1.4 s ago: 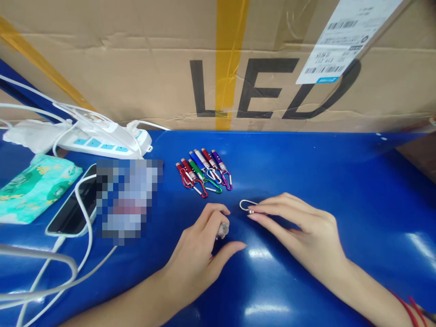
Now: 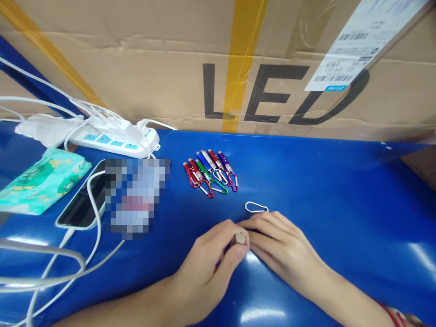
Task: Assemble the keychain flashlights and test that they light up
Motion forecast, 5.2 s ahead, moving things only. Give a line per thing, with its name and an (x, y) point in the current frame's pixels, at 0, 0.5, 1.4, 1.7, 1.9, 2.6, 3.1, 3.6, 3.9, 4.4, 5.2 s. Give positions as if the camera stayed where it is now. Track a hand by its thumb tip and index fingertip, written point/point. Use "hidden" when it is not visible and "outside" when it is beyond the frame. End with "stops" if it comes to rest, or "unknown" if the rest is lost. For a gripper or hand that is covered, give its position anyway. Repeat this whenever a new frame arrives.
silver flashlight body: (239, 240) (240, 240) (243, 239) (241, 234) (237, 231) (241, 234) (245, 245) (239, 237) (236, 234) (239, 244) (237, 238)
silver flashlight end cap: hidden (251, 233) (257, 239) (252, 234) (257, 231) (253, 236) (256, 246) (252, 237) (251, 234) (255, 245) (250, 236)
left hand: (241, 237)/(247, 258) (243, 241)/(243, 264) (249, 239)/(252, 256) (242, 232)/(244, 254) (244, 234)/(249, 238) (238, 234)/(251, 235) (245, 244)/(253, 247) (239, 238)/(252, 233) (238, 235)/(252, 233) (242, 243)/(240, 255) (241, 240)/(241, 245)
right hand: (245, 240)/(237, 238) (248, 235)/(252, 235) (260, 240)/(251, 226) (258, 233)/(248, 228) (263, 227)/(250, 225) (253, 234)/(248, 236) (251, 249)/(250, 227) (248, 234)/(258, 229) (253, 237)/(254, 232) (253, 241)/(255, 249) (249, 230)/(254, 240)

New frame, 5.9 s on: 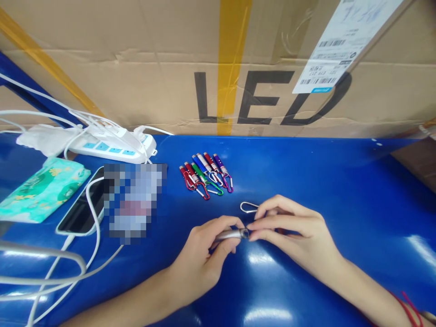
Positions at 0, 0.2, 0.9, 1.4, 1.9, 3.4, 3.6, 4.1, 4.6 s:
silver flashlight body: (230, 234) (231, 236) (234, 245) (232, 239) (235, 243) (217, 218) (216, 226) (221, 229) (223, 231)
silver flashlight end cap: (245, 233) (246, 237) (245, 244) (246, 238) (246, 240) (221, 208) (219, 208) (225, 217) (227, 220)
silver carabiner clip: (251, 207) (251, 207) (251, 207) (251, 207) (251, 207) (252, 211) (244, 222) (239, 236) (243, 237)
left hand: (236, 237)/(245, 234) (236, 238)/(246, 242) (234, 242)/(229, 255) (237, 241)/(240, 243) (235, 242)/(250, 238) (226, 213)/(228, 239) (236, 223)/(226, 235) (235, 227)/(225, 243) (236, 233)/(225, 246)
right hand: (252, 231)/(249, 231) (255, 236)/(247, 239) (241, 239)/(246, 244) (245, 235)/(248, 237) (243, 236)/(247, 242) (250, 214)/(250, 210) (244, 227)/(244, 221) (242, 245)/(226, 225) (243, 240)/(236, 244)

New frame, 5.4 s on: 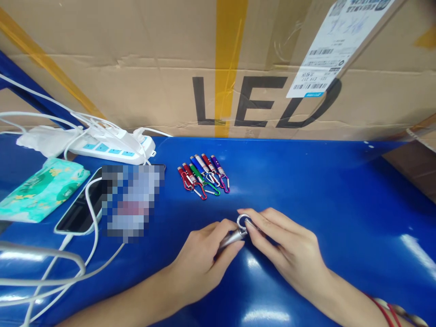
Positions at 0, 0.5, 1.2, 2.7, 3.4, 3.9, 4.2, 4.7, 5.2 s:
silver flashlight body: (232, 238) (230, 238) (226, 238) (230, 231) (228, 232) (228, 237) (231, 236) (243, 226) (239, 232)
silver flashlight end cap: (243, 233) (242, 231) (236, 226) (242, 229) (242, 227) hidden hidden hidden hidden
silver carabiner clip: (244, 222) (242, 221) (242, 222) (252, 234) (261, 232) stops
left hand: (237, 240)/(240, 241) (236, 239)/(239, 235) (234, 235)/(236, 233) (232, 231)/(242, 233) (233, 233)/(239, 234) (236, 237)/(239, 241) (235, 233)/(238, 242) (227, 223)/(228, 246) (226, 220)/(226, 250)
right hand: (251, 229)/(239, 217) (250, 224)/(236, 217) (249, 225)/(231, 219) (241, 238)/(232, 220) (240, 227)/(234, 228) (237, 230)/(232, 236) (244, 221)/(234, 230) (257, 209)/(243, 217) (239, 227)/(232, 231)

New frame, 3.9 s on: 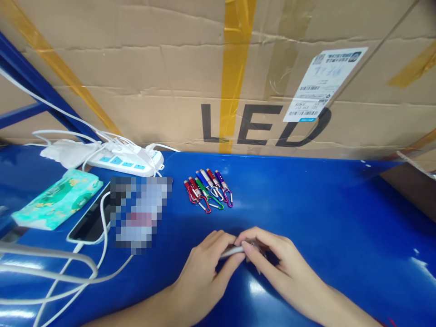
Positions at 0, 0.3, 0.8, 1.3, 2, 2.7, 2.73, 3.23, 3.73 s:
silver flashlight body: (232, 251) (235, 250) (246, 240) (242, 246) (239, 240) (250, 229) (251, 228) (245, 232) (242, 237)
left hand: (239, 251)/(242, 255) (239, 247)/(242, 257) (231, 236)/(231, 260) (231, 233)/(230, 264) (231, 233)/(228, 260) (234, 237)/(234, 252) (234, 237)/(234, 253) (234, 242)/(234, 256) (234, 242)/(235, 259)
right hand: (241, 243)/(235, 250) (247, 235)/(238, 244) (259, 224)/(246, 231) (242, 241)/(236, 245) (242, 238)/(227, 237) (245, 233)/(235, 221) (245, 232)/(236, 220) (245, 237)/(234, 223) (244, 239)/(233, 228)

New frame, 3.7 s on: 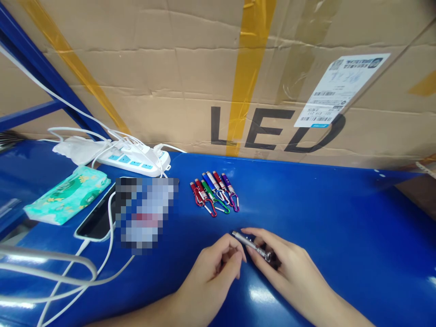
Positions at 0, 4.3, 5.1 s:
silver flashlight body: (249, 243) (335, 191) (335, 191)
left hand: (242, 249)/(242, 266) (26, 164)/(37, 178) (199, 304)/outside
right hand: (251, 247)/(240, 233) (304, 201)/(308, 190) (301, 202)/(301, 192)

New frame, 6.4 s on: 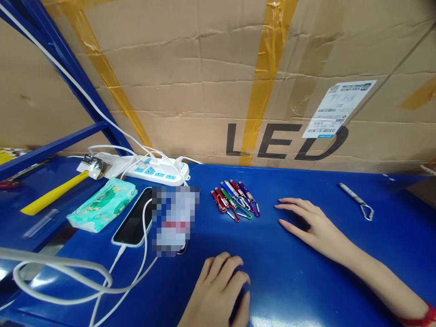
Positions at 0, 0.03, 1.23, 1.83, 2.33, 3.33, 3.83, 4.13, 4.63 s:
purple keychain flashlight: (249, 194) (249, 194) (262, 198) (269, 238) (272, 250) (285, 246) (290, 245) (290, 245) (284, 245)
left hand: (235, 287)/(249, 287) (235, 287)/(249, 287) (242, 292)/(257, 302) (262, 237)/(259, 239) (272, 248)/(271, 247) (260, 214)/(280, 219) (256, 212)/(276, 220) (259, 217)/(278, 222) (263, 218)/(279, 223)
right hand: (281, 221)/(274, 209) (280, 221)/(274, 208) (271, 206)/(267, 202) (276, 243)/(268, 236) (273, 249)/(259, 251) (277, 246)/(264, 242) (276, 245)/(264, 242) (276, 244)/(267, 248) (278, 246)/(264, 241)

